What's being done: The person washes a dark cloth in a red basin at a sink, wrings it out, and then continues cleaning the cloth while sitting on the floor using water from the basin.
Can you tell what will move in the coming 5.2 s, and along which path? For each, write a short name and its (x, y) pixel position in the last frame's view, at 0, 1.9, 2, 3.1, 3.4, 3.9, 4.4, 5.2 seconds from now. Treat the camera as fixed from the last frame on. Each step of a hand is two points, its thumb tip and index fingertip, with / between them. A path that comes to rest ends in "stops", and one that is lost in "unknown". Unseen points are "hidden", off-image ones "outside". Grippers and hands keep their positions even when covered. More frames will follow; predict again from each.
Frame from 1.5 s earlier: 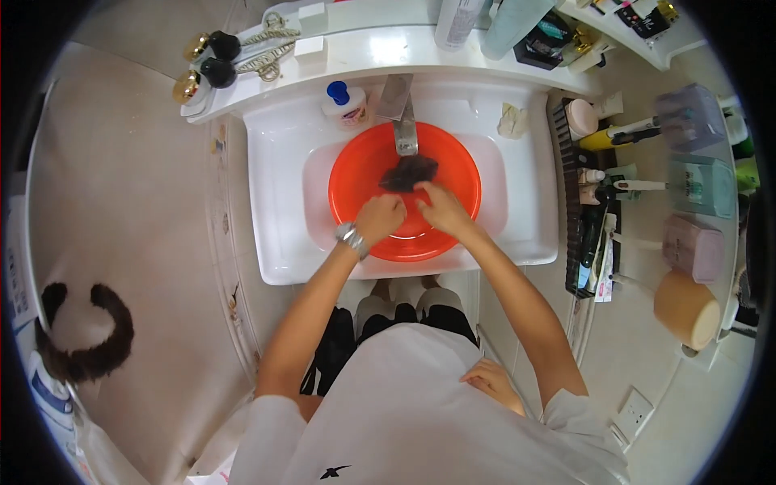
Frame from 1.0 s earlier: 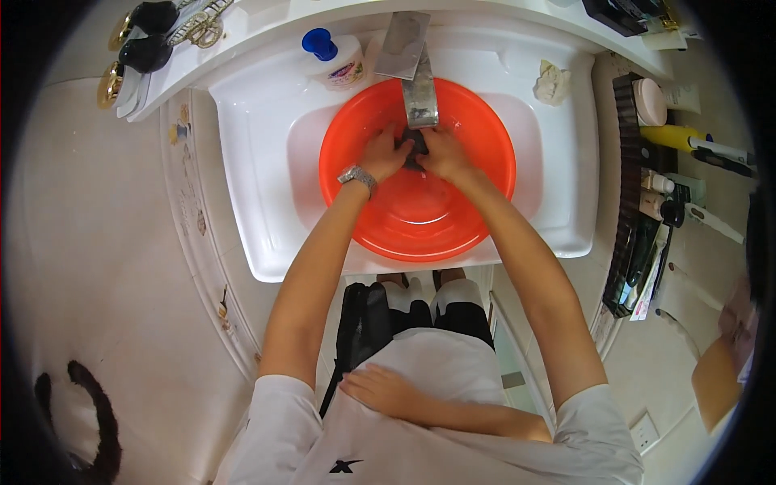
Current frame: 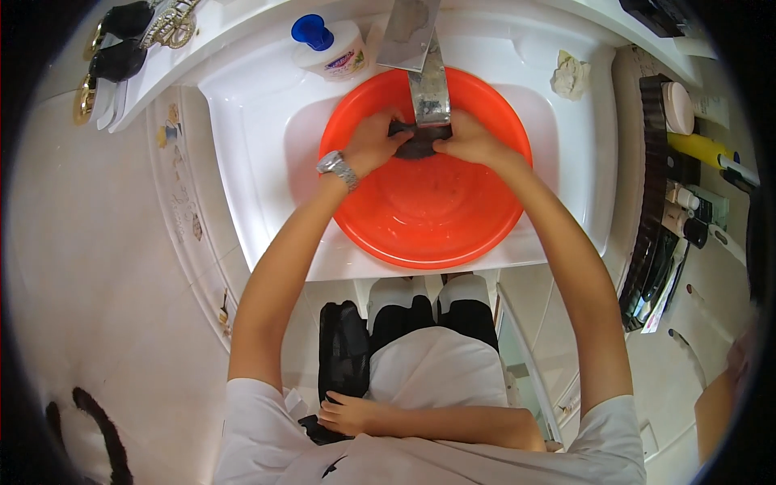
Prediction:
left hand: (406, 133)/(400, 125) (406, 151)/(402, 140) (405, 150)/(402, 139) (402, 136)/(397, 130) (401, 146)/(395, 143) (403, 143)/(397, 137) (401, 156)/(397, 143) (408, 158)/(403, 140)
right hand: (433, 144)/(427, 124) (449, 153)/(434, 134) (448, 152)/(434, 133) (454, 140)/(445, 123) (449, 141)/(447, 132) (452, 141)/(449, 133) (447, 142)/(443, 130) (441, 151)/(442, 121)

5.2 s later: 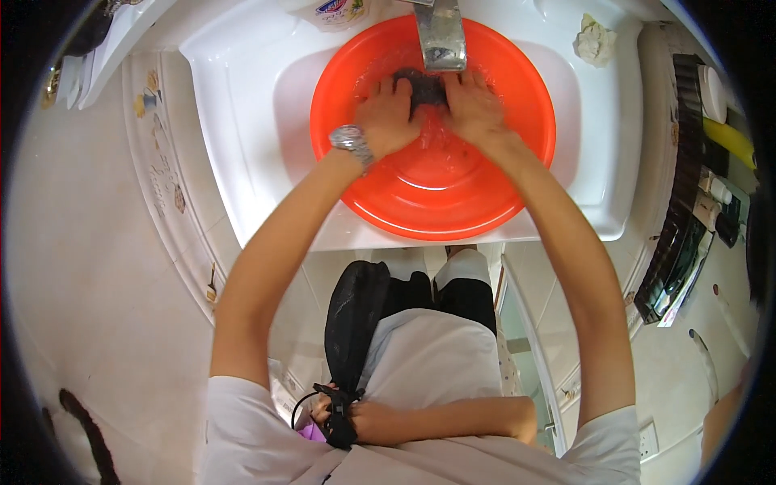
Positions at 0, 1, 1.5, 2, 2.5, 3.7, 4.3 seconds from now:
dark gray cloth: (423, 89) (419, 87) (412, 84) (434, 116) (429, 112) (425, 92) (418, 105)
left hand: (410, 116)/(405, 96) (406, 87)/(397, 80) (368, 65)/(364, 80) (409, 107)/(400, 96) (410, 114)/(393, 108) (409, 86)/(401, 90) (414, 73)/(417, 79)
right hand: (448, 109)/(448, 77) (423, 90)/(428, 84) (458, 95)/(469, 86) (453, 108)/(464, 101) (447, 117)/(448, 102) (443, 90)/(443, 86) (439, 96)/(420, 85)

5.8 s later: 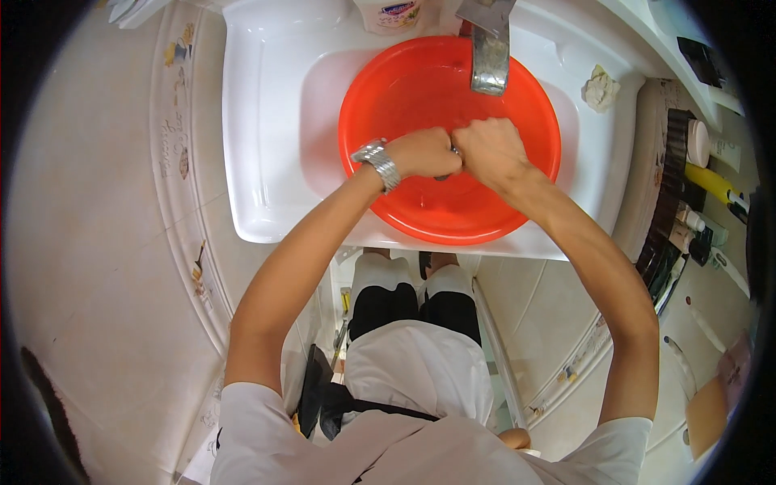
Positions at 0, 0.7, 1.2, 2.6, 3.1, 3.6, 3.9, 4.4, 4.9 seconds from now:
dark gray cloth: (453, 158) (342, 126) (366, 152) (359, 158) (345, 163) (341, 162) (324, 136) (324, 59) (426, 18)
red plastic basin: (450, 141) (452, 140) (497, 159) hidden hidden hidden (585, 213) (567, 225) (549, 228)
left hand: (451, 165)/(437, 164) (366, 135)/(355, 128) (387, 158)/(395, 161) (350, 133)/(355, 178) (320, 124)/(329, 172) (326, 142)/(335, 183) (310, 113)/(319, 150) (290, 27)/(325, 38) outside/(430, 4)
right hand: (471, 153)/(470, 148) (550, 157)/(570, 155) (605, 178)/(598, 173) unknown

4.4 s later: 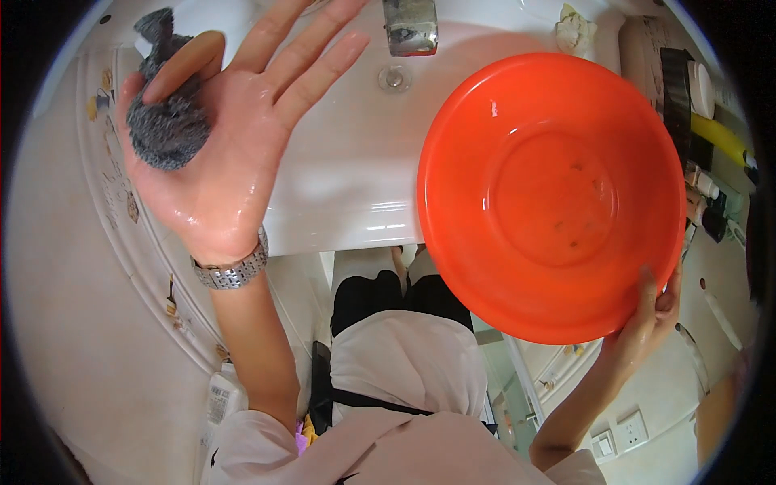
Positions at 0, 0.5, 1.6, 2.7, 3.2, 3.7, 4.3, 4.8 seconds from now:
dark gray cloth: (166, 97) outside (241, 17) (397, 69) (404, 93) (407, 85) (431, 125) (407, 109)
red plastic basin: (552, 198) (534, 204) (525, 205) (496, 186) (418, 122) (423, 114) stops
left hand: (123, 81)/(152, 77) outside outside (394, 44)/(414, 59) (411, 73)/(419, 71) (400, 52)/(410, 58) (391, 61)/(408, 79) (396, 71)/(400, 81)
right hand: (650, 267)/(667, 241) (615, 275)/(632, 247) (601, 274)/(615, 249) (582, 243)/(594, 219) (527, 154)/(535, 133) (410, 55)/(402, 65) (399, 67)/(396, 75) (405, 65)/(404, 68)

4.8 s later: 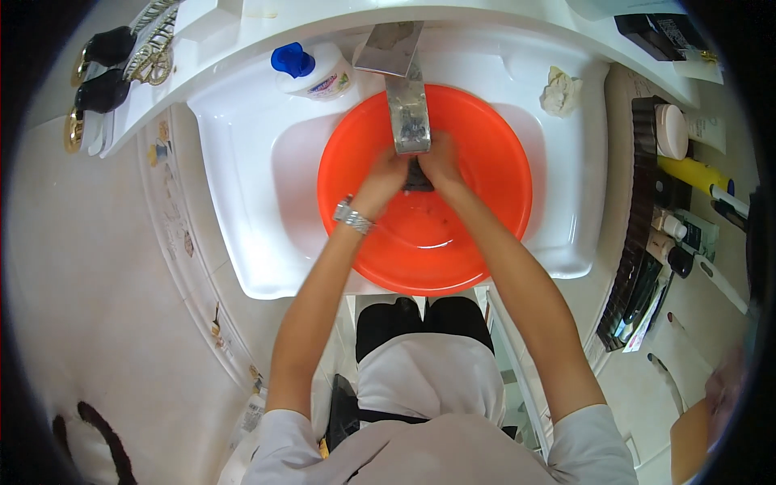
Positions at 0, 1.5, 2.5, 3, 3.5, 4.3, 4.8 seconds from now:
dark gray cloth: (417, 175) hidden (410, 166) (438, 134) (441, 179) (434, 147) (420, 175)
left hand: (406, 143)/(411, 150) (394, 131)/(406, 138) (385, 123)/(395, 124) (418, 134)/(423, 138) (429, 149)/(432, 148) (402, 156)/(394, 155) (414, 152)/(404, 148)
right hand: (415, 135)/(414, 137) (399, 137)/(400, 140) (424, 131)/(416, 124) (430, 118)/(421, 130) (420, 145)/(418, 149) (453, 151)/(448, 142) (427, 154)/(438, 148)

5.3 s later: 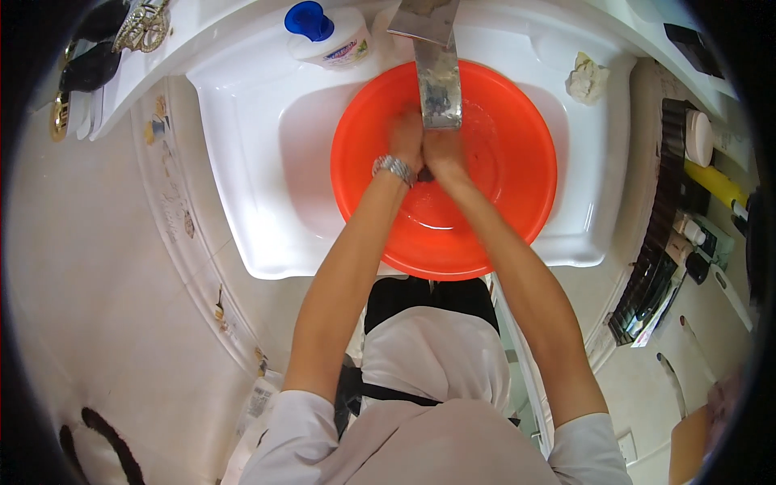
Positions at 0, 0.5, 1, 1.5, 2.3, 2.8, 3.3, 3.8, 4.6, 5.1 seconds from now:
dark gray cloth: (424, 172) (450, 135) (441, 150) (432, 167) (446, 151) (466, 154) (462, 136) (455, 146) (465, 137) (468, 134)
left hand: (429, 123)/(435, 126) (445, 121)/(440, 124) (443, 114)/(436, 114) (443, 106)/(449, 105) (452, 132)/(441, 112) (466, 108)/(457, 110) (457, 117)/(451, 106) (450, 124)/(436, 128) (450, 119)/(447, 128) (448, 139)/(440, 130)
right hand: (425, 124)/(424, 138) (461, 107)/(461, 98) (433, 115)/(445, 110) (431, 115)/(444, 101) (451, 127)/(458, 130) (469, 103)/(454, 114) (458, 107)/(458, 109) (454, 126)/(458, 127) (466, 122)/(457, 122) (482, 128)/(480, 115)

